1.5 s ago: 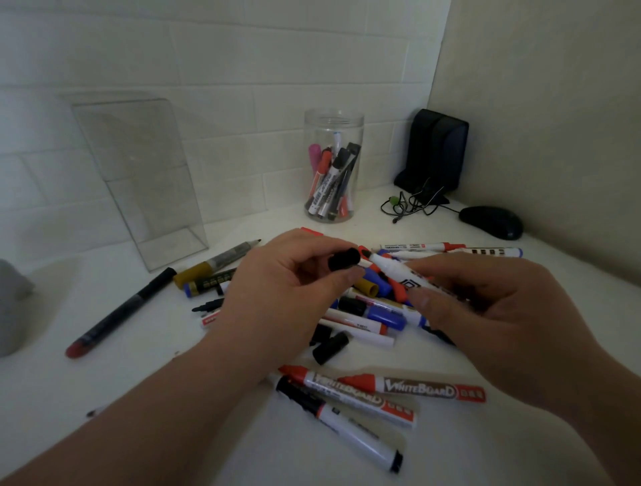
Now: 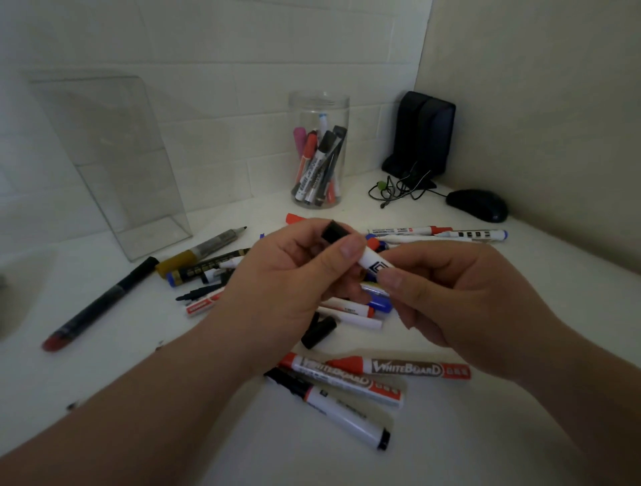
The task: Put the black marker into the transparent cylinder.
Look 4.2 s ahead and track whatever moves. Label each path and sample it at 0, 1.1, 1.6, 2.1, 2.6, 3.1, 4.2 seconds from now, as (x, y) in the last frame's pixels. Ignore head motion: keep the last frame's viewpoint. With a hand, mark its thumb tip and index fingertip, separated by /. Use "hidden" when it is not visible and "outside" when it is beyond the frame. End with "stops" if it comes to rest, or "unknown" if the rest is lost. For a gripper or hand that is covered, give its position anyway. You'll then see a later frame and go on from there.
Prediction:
white whiteboard marker with black end: (377, 265) (316, 293) (301, 307) (317, 313) (330, 308) (345, 302) (334, 286)
black marker cap: (335, 233) (334, 228) (296, 242) (314, 244) (383, 285) (396, 291) (399, 267)
left hand: (364, 245)/(370, 244) (325, 210)/(353, 243) (305, 220)/(296, 268) (319, 209)/(334, 265) (400, 293)/(421, 303) (404, 295)/(416, 288) (383, 278)/(390, 270)
right hand: (391, 277)/(362, 272) (417, 240)/(392, 278) (400, 265)/(393, 299) (394, 270)/(380, 285) (390, 259)/(384, 275) (404, 273)/(401, 295) (374, 256)/(369, 289)

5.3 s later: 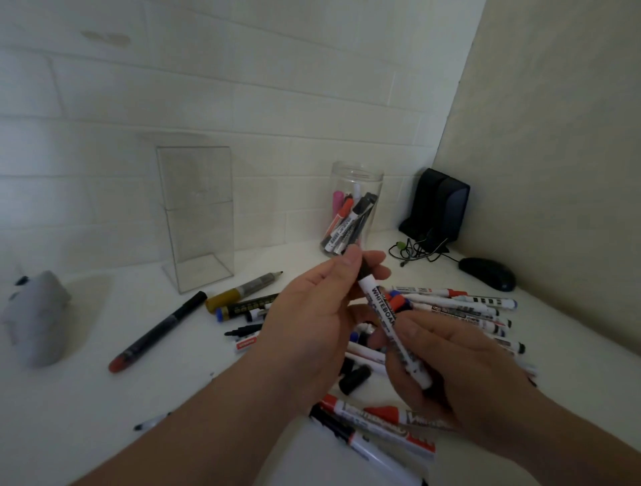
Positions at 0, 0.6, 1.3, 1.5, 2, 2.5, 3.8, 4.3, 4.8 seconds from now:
white whiteboard marker with black end: (391, 326) (388, 152) (353, 219) stops
black marker cap: (362, 268) (405, 104) (368, 191) stops
black marker with red end: hidden (492, 388) (492, 388) (492, 388) (515, 396) (500, 365) (495, 350) (490, 359) (462, 351)
glossy black marker cap: (355, 379) (355, 379) (355, 379) (355, 379) (355, 379) (360, 377) (387, 388) stops
black marker cap: (346, 366) (346, 366) (346, 366) (346, 366) (346, 366) hidden (341, 363) (340, 358) (377, 330)
left hand: (355, 253)/(390, 265) (282, 229)/(307, 234) (273, 234)/(298, 251) (303, 237)/(316, 275) (360, 261)/(359, 312) (383, 379)/(390, 355) (351, 345)/(360, 340) (359, 361)/(369, 346) (391, 347)/(396, 323)
right hand: (396, 323)/(377, 357) (387, 138)/(407, 86) (379, 146)/(375, 159) (410, 201)/(408, 207) (468, 379)/(466, 363) (479, 366)/(480, 355) (448, 327)/(440, 320) (442, 344)/(428, 328) (445, 354)/(421, 329)

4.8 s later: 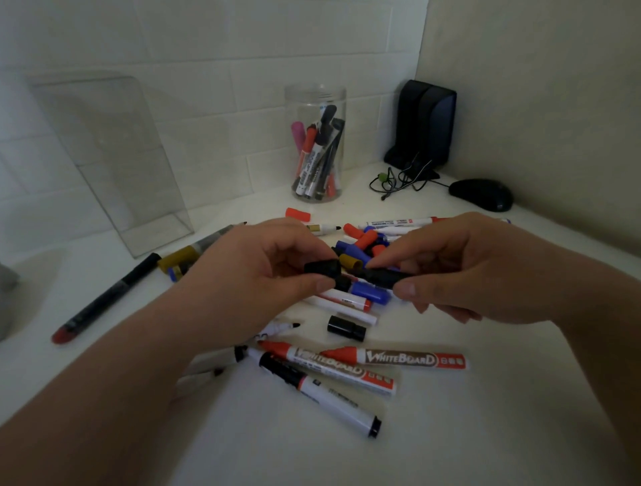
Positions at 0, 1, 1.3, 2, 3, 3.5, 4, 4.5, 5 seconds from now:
black marker with red end: (399, 280) (399, 275) (392, 284) (414, 255) (408, 255) (419, 258) (424, 258) stops
black marker cap: (322, 269) (326, 263) (317, 247) (314, 290) (308, 313) stops
black marker cap: (343, 284) (343, 284) (343, 284) (343, 284) (340, 261) (338, 247) (340, 242) (337, 235) (337, 225)
left hand: (334, 286)/(343, 258) (350, 263)/(352, 281) (344, 243)/(346, 254) (333, 301)/(345, 290) (345, 261)/(356, 248) (346, 257)/(350, 234) (347, 254)/(355, 230) (336, 232)/(356, 221) (328, 227)/(330, 214)
right hand: (398, 286)/(367, 261) (367, 290)/(361, 273) (371, 275)/(361, 274) (393, 262)/(397, 258) (392, 265)/(387, 256) (389, 270)/(376, 251) (399, 271)/(389, 255) (399, 270)/(387, 255) (406, 268)/(382, 253)

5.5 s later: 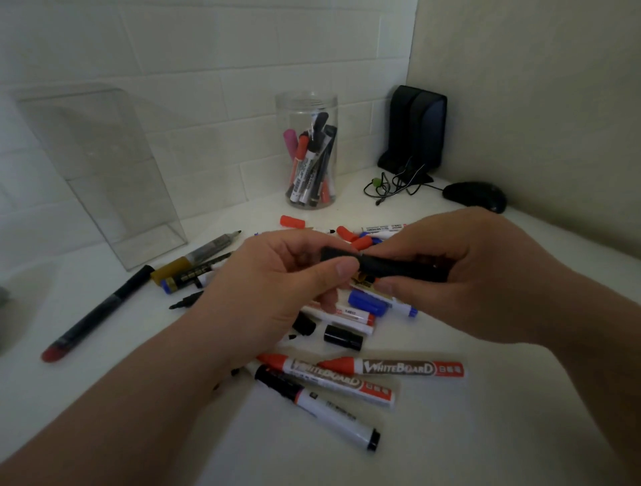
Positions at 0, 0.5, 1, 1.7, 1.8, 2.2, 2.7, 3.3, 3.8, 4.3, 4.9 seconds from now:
black marker with red end: (421, 270) (393, 292) (428, 244) (449, 328) stops
black marker with white lettering: (467, 299) (467, 299) (467, 299) (467, 299) (467, 299) (442, 292) (382, 250) (403, 250) (379, 260) (371, 252) (361, 294)
black marker cap: (339, 258) (319, 281) (320, 264) (337, 300) (340, 299) (336, 277) (311, 228) (323, 252) (303, 258) (294, 225) (269, 238)
left hand: (351, 266)/(363, 257) (348, 297)/(358, 273) (345, 283)/(349, 258) (361, 312)/(362, 292) (363, 311)/(364, 289) (356, 285)/(359, 274) (321, 234)/(337, 228) (342, 259)/(347, 244) (323, 273)/(338, 253) (315, 228)/(326, 231) (241, 199)/(243, 196)
right hand: (382, 289)/(356, 266) (371, 307)/(363, 306) (419, 260)/(408, 250) (439, 279)/(450, 278) (450, 282)/(456, 275) (441, 294)/(445, 284) (402, 284)/(393, 255) (387, 264)/(373, 246) (372, 273)/(361, 266) (352, 265)/(354, 245) (322, 325)/(348, 316)

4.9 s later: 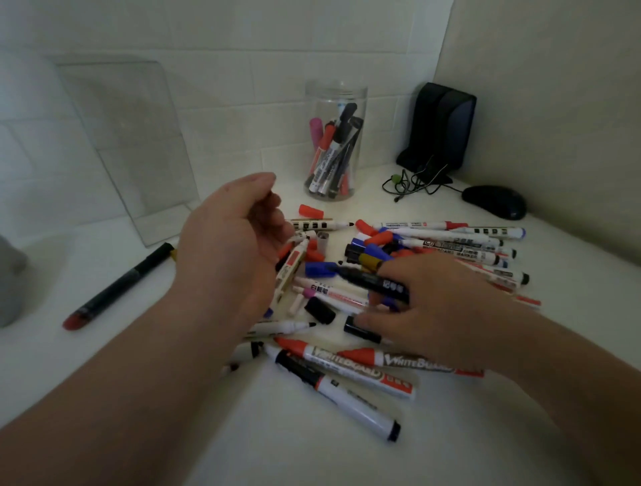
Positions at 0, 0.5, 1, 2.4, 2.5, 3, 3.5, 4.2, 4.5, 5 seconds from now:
black marker with white lettering: (389, 288) (396, 267) (419, 225) (435, 245) (441, 232) (440, 220) (403, 234) (409, 256) (385, 264) (393, 269)
glossy black marker cap: (361, 330) (376, 270) (369, 225) (346, 228) (339, 207) (374, 244) (315, 196) (324, 217) (340, 243) (335, 246)
black marker cap: (301, 224) (279, 232) (332, 269) (325, 250) (324, 236) (333, 255) hidden hidden hidden hidden
left hand: (275, 183)/(276, 180) (296, 220)/(307, 218) (365, 228)/(385, 251) (338, 229)/(359, 251) (336, 216)/(367, 222) (387, 270)/(396, 235) (336, 195)/(354, 196) (352, 213)/(364, 228) (340, 209)/(339, 256) (347, 213)/(339, 258)
right hand: (346, 315)/(372, 308) (363, 288)/(366, 274) (384, 245)/(366, 218) (411, 243)/(390, 240) (418, 235)/(406, 239) (411, 252)/(382, 233) (401, 225)/(374, 238) (383, 252)/(359, 205) (380, 262)/(347, 221) (365, 276)/(336, 241)

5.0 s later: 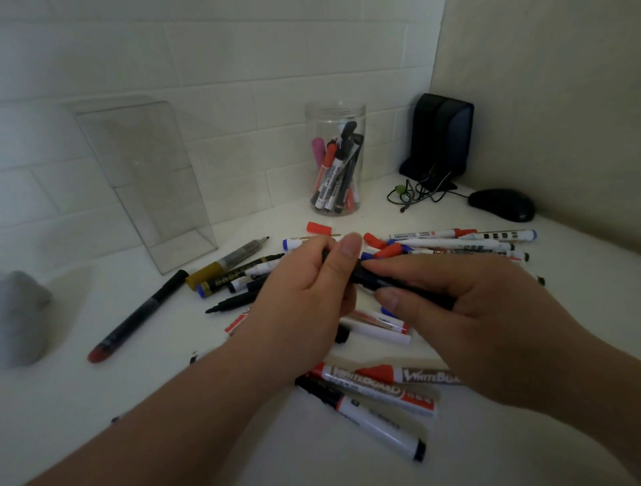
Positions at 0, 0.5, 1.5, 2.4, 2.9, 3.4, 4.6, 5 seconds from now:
black marker with white lettering: (406, 289) (389, 279) (351, 314) (379, 238) (386, 260) (403, 275) (397, 297) (401, 281)
glossy black marker cap: (346, 266) (345, 248) (223, 233) (302, 271) (305, 270) (311, 277) hidden hidden
black marker cap: (342, 334) (342, 334) (328, 329) (326, 232) (329, 232) (330, 249) (347, 266) (331, 242)
left hand: (355, 233)/(351, 277) (348, 223)/(366, 249) (215, 216)/(220, 208) (318, 212)/(333, 245) (320, 212)/(334, 252) (327, 212)/(356, 257) (343, 220)/(347, 289) (354, 231)/(353, 269)
right hand: (378, 296)/(347, 264) (386, 272)/(371, 296) (322, 330)/(339, 331) (391, 260)/(369, 253) (398, 264)/(362, 247) (381, 273)/(361, 235) (379, 297)/(348, 285) (378, 282)/(349, 270)

